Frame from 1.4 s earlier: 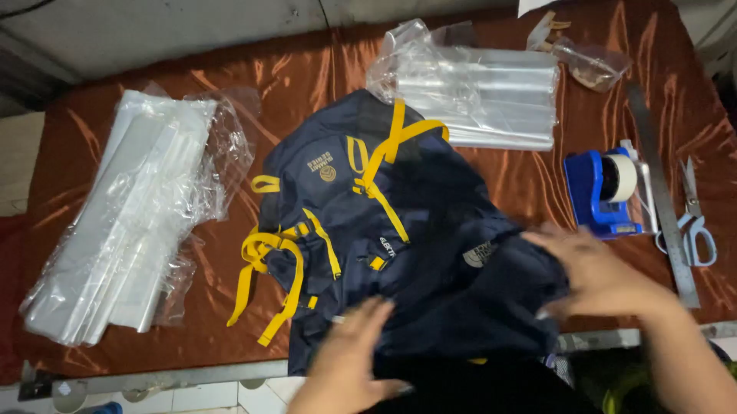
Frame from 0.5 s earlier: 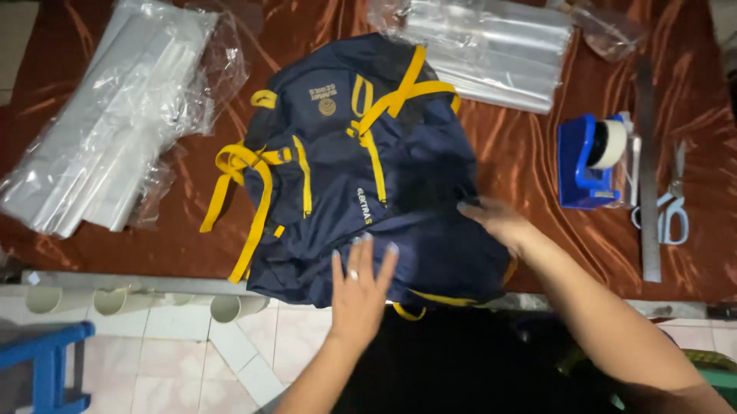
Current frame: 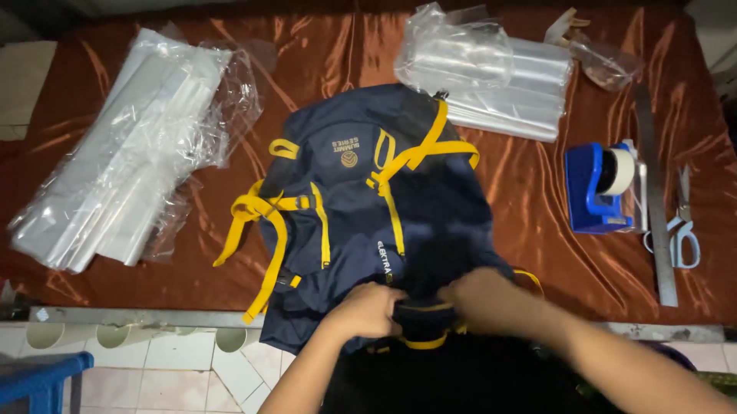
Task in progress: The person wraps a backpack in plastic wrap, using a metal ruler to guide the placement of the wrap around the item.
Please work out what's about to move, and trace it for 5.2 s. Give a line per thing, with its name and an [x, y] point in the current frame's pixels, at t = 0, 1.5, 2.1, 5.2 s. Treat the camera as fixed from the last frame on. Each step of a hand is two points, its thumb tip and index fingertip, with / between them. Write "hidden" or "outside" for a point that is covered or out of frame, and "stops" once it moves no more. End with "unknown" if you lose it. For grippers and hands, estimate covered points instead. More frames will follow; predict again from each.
navy backpack with yellow straps: [374, 219] [361, 194] [343, 159] [271, 166]
wide stack of clear plastic bags: [489, 83] [489, 83] [489, 83] [414, 169]
left hand: [391, 323]/[401, 305] [356, 299]/[373, 246] [356, 182]/[350, 126] [147, 300]/[110, 294]
right hand: [456, 319]/[447, 299] [445, 285]/[416, 219] [381, 128]/[382, 104] [411, 119]/[412, 100]

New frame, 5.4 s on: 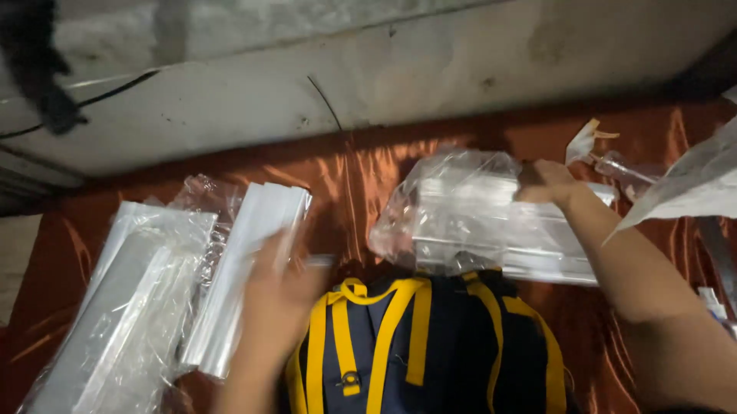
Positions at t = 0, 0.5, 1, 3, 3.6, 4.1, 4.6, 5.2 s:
navy backpack with yellow straps: [426, 351] [426, 351] [426, 351] [426, 351] [432, 285] [449, 313] [475, 327] [546, 366]
wide stack of clear plastic bags: [512, 230] [527, 218] hidden hidden hidden hidden hidden hidden
crumpled clear plastic wrapper: [443, 207] [427, 219] [438, 186] hidden hidden hidden hidden hidden
narrow folded stack of plastic bags: [248, 270] [248, 270] [248, 270] [248, 270] [287, 169] [396, 153] [487, 163] [635, 233]
single clear plastic bag: hidden hidden hidden hidden hidden [372, 102] [498, 107] [474, 227]
left hand: [315, 272]/[291, 237] [506, 249]/[489, 229] [462, 221]/[441, 198] [227, 403]/[203, 376] [302, 205]/[248, 156] [382, 178]/[387, 134] [466, 129]/[468, 107] [494, 316]/[524, 297]
right hand: [519, 200]/[524, 188] [525, 254]/[536, 190] unknown

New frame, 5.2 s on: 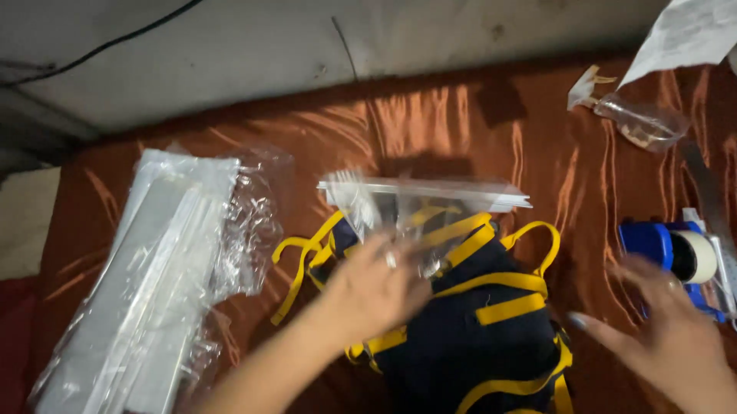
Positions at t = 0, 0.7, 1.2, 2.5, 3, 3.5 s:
navy backpack with yellow straps: [461, 316] [434, 297] [446, 306] stops
single clear plastic bag: [386, 219] [425, 223] [448, 182] [483, 207] [445, 196] [396, 174]
left hand: [418, 286]/[433, 264] [385, 251]/[363, 226] [383, 194]/[418, 172] [429, 260]/[425, 256] [352, 159]/[348, 162] [319, 125]/[299, 100]
right hand: [573, 324]/[600, 279] [443, 245]/[442, 230] [500, 182]/[489, 175] [446, 257]/[439, 266] [536, 252]/[539, 255] [494, 181]/[467, 176]

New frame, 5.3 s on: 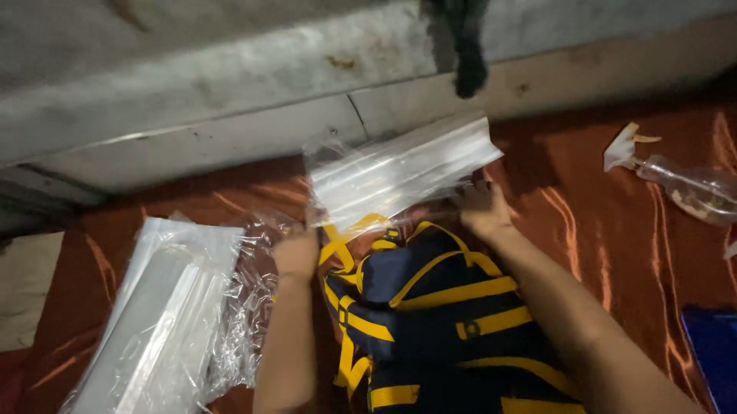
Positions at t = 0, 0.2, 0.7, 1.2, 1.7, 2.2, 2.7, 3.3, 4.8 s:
navy backpack with yellow straps: [443, 334] [443, 334] [480, 376] outside outside outside outside [457, 392] outside
single clear plastic bag: [397, 190] [403, 213] [442, 253] [444, 260] [455, 278] [448, 280] [442, 300] [424, 273] [420, 263]
left hand: [306, 240]/[309, 221] [320, 271]/[324, 257] [370, 354]/[376, 322] [388, 306]/[392, 305] [399, 352]/[396, 348] [461, 308]/[467, 287] [492, 379]/[513, 354] [342, 297]/[326, 286] [350, 281]/[343, 278]
right hand: [473, 206]/[460, 191] [478, 232]/[468, 220] [536, 319]/[523, 291] [503, 331]/[484, 300] [532, 337]/[556, 316] [488, 394]/[505, 329] [506, 338]/[542, 310] [530, 314]/[532, 300] [425, 353]/[424, 326]

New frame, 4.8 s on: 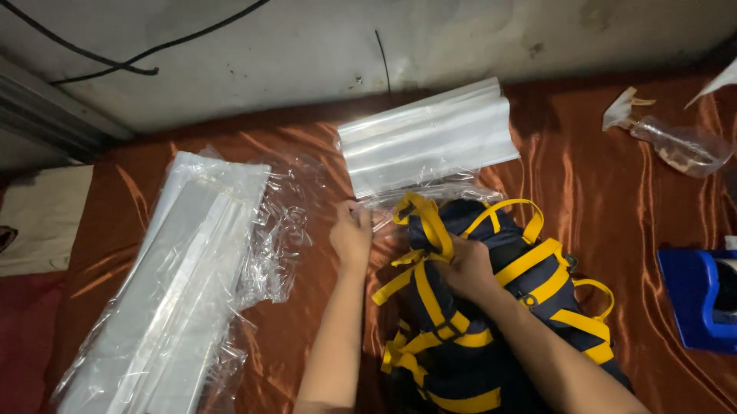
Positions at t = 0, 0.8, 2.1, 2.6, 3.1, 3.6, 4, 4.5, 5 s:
navy backpack with yellow straps: [501, 310] [466, 298] [484, 290] [463, 299] [450, 317] [448, 302] [434, 296] [434, 296] [475, 321]
single clear plastic bag: [426, 193] [422, 176] [438, 202] [417, 181] [427, 210] [435, 208] [419, 202] [402, 207] [463, 234]
left hand: [361, 209]/[355, 206] [383, 256]/[386, 241] [428, 287]/[424, 284] [428, 217]/[425, 208] [476, 242]/[480, 236] [411, 240]/[411, 213] [378, 241]/[375, 239] [324, 244]/[323, 251] [383, 300]/[389, 295]
right hand: [431, 261]/[430, 239] [407, 202]/[405, 172] [567, 237]/[561, 226] [482, 266]/[499, 220] [447, 272]/[447, 245] [505, 256]/[505, 231] [486, 226]/[482, 211] [481, 228]/[482, 230] [570, 294]/[560, 283]

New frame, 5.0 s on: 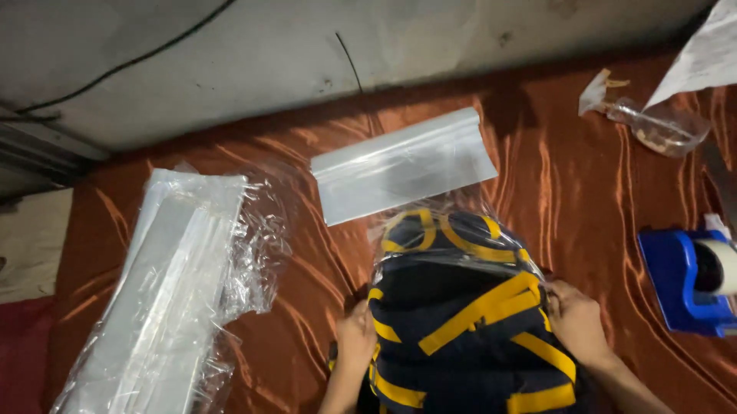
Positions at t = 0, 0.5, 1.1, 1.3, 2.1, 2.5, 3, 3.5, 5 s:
single clear plastic bag: [443, 236] [432, 231] [434, 236] [424, 243] [425, 234] [427, 246] [441, 232] [431, 241] [447, 272]
left hand: [367, 307]/[374, 301] [357, 304]/[357, 295] [376, 326]/[377, 321] [376, 342]/[381, 333] [479, 256]/[478, 255] [512, 262]/[510, 261] [418, 282]/[422, 270] [396, 304]/[393, 298] [350, 355]/[351, 342]
right hand: [553, 289]/[543, 279] [411, 344]/[389, 316] [424, 298]/[402, 283] [414, 287]/[404, 265] [492, 312]/[506, 288] [479, 303]/[495, 291] [513, 286]/[535, 235] [470, 284]/[468, 277] [575, 319]/[563, 290]

